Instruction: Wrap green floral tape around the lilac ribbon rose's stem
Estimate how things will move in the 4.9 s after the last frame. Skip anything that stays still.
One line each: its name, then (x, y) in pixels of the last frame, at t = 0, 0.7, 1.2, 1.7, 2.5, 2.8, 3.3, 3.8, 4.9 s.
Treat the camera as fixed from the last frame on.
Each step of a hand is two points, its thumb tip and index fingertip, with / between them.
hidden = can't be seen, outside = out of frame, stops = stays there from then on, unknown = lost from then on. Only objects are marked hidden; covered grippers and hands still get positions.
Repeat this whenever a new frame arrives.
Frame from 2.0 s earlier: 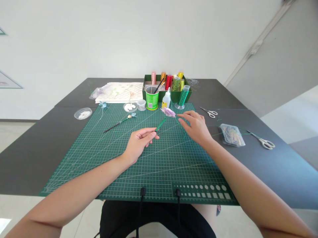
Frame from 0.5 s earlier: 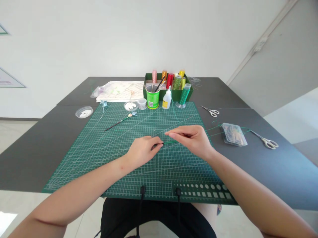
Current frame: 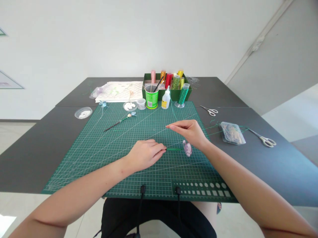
lilac ribbon rose with green stem: (177, 149) (178, 150) (178, 151) (179, 150) (179, 151) (179, 149) (179, 145) (171, 131) (166, 126)
thin green floral tape strand: (166, 130) (166, 129) (167, 129) (167, 130) (167, 131) (167, 132) (166, 133) (164, 138) (161, 135)
left hand: (164, 151)/(163, 150) (164, 151)/(164, 150) (164, 151)/(165, 151) (165, 151)/(165, 151) (166, 151)/(166, 150) (165, 150)/(165, 149) (164, 145)/(163, 146) (160, 139)/(160, 136) (163, 139)/(161, 136)
right hand: (169, 127)/(166, 128) (168, 127)/(165, 128) (169, 126)/(166, 127) (169, 127)/(166, 129) (170, 127)/(167, 129) (169, 129)/(167, 131) (167, 131)/(165, 133) (166, 139)/(164, 140) (159, 134)/(162, 135)

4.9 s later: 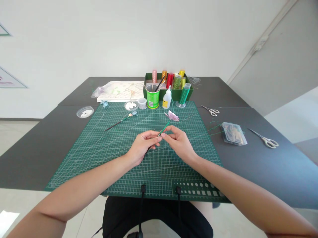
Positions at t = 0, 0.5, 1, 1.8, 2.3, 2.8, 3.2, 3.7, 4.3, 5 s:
lilac ribbon rose with green stem: (167, 126) (169, 126) (169, 127) (170, 125) (171, 128) (172, 129) (169, 129) (169, 129) (176, 143) (176, 140)
left hand: (164, 139)/(162, 136) (162, 138)/(161, 136) (158, 136)/(161, 135) (159, 137)/(161, 135) (158, 136)/(158, 136) (158, 135)/(159, 136) (160, 134)/(159, 141) (161, 134)/(160, 145) (162, 143)/(160, 154) (161, 143)/(163, 146)
right hand: (160, 134)/(163, 135) (161, 133)/(163, 136) (162, 133)/(163, 135) (163, 132)/(165, 134) (162, 134)/(162, 134) (163, 134)/(168, 137) (161, 134)/(168, 140) (162, 135)/(163, 137) (162, 140)/(163, 141) (163, 135)/(163, 138)

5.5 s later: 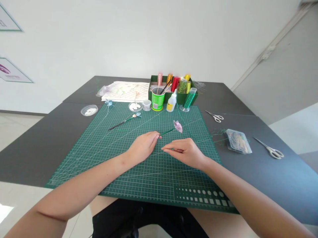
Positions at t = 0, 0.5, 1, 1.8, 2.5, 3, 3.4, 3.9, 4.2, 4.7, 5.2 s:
lilac ribbon rose with green stem: (169, 131) (178, 154) (178, 155) (183, 159) (184, 154) (181, 140) (163, 120) (166, 122) (169, 126) (169, 131) (173, 145)
thin green floral tape strand: (161, 147) (175, 131) (175, 131) (173, 129) (171, 132) (168, 136) (168, 137) (167, 139) (165, 140) (163, 143) (169, 137)
left hand: (158, 137)/(159, 142) (164, 152)/(162, 157) (165, 152)/(164, 159) (168, 156)/(167, 160) (169, 152)/(169, 153) (166, 143)/(167, 141) (158, 129)/(159, 127) (163, 132)/(163, 133) (165, 135)/(164, 136) (160, 137)/(162, 136) (162, 146)/(162, 147)
right hand: (165, 150)/(161, 151) (179, 131)/(175, 131) (179, 132)/(174, 130) (176, 129)/(172, 128) (173, 131)/(170, 131) (171, 138)/(168, 137) (170, 138)/(168, 139) (177, 129)/(172, 119) (165, 142)/(159, 133) (166, 145)/(163, 148) (175, 138)/(169, 137)

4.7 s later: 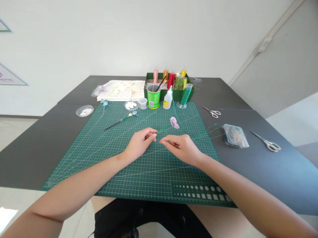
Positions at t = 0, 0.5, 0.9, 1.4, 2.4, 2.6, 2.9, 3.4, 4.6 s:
lilac ribbon rose with green stem: (165, 128) (170, 142) (177, 153) (179, 153) (178, 151) (178, 149) (179, 152) (181, 149) (137, 103)
thin green floral tape strand: (160, 141) (165, 134) (165, 129) (166, 128) (168, 127) (169, 127) (168, 129) (166, 133) (228, 110)
left hand: (156, 135)/(158, 134) (159, 144)/(159, 145) (163, 152)/(163, 152) (165, 152)/(164, 152) (163, 149)/(164, 151) (163, 149)/(165, 148) (164, 149)/(166, 149) (164, 148)/(168, 146) (138, 115)/(136, 112)
right hand: (162, 142)/(159, 146) (170, 135)/(164, 135) (171, 131)/(164, 129) (170, 129)/(164, 128) (175, 126)/(167, 126) (175, 127)/(168, 127) (172, 128)/(166, 129) (170, 132)/(165, 133) (242, 106)/(243, 109)

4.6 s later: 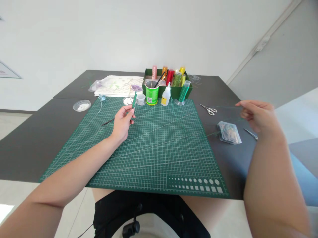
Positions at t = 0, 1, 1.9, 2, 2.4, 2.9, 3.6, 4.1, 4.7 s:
lilac ribbon rose with green stem: (135, 99) (130, 95) (166, 123) (166, 123) (165, 124) (165, 122) (165, 130) (175, 149) (177, 146)
thin green floral tape strand: (224, 107) hidden (159, 131) (159, 131) (158, 133) (159, 130) (161, 133) (165, 124) (166, 124)
left hand: (136, 111)/(134, 107) (131, 107)/(129, 104) (160, 133)/(159, 133) (159, 133)/(159, 130) (158, 130)/(159, 137) (155, 129)/(156, 138) (155, 134)/(154, 136) (162, 148)/(162, 148) (162, 145)/(163, 144)

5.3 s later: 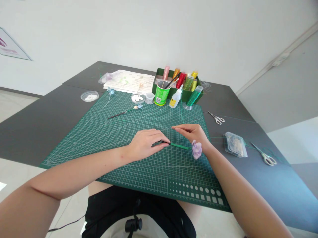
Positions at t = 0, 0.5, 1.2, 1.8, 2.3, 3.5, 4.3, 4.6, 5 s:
lilac ribbon rose with green stem: (183, 147) (182, 140) (167, 118) (172, 142) (179, 153) (183, 144) (165, 113) (171, 121) (173, 125)
thin green floral tape strand: (171, 129) (169, 133) (167, 147) (173, 143) (174, 128) (169, 134) (185, 121) (177, 127) (166, 134)
left hand: (169, 145)/(169, 144) (165, 139)/(165, 138) (156, 125)/(158, 123) (162, 143)/(164, 144) (165, 150)/(167, 150) (167, 142)/(166, 143) (159, 125)/(159, 122) (163, 131)/(163, 129) (166, 134)/(165, 132)
right hand: (175, 129)/(171, 129) (172, 134)/(168, 135) (169, 149)/(166, 151) (178, 145)/(173, 145) (178, 128)/(173, 127) (172, 134)/(169, 134) (185, 119)/(185, 122) (166, 135)/(165, 122) (164, 133)/(166, 134)

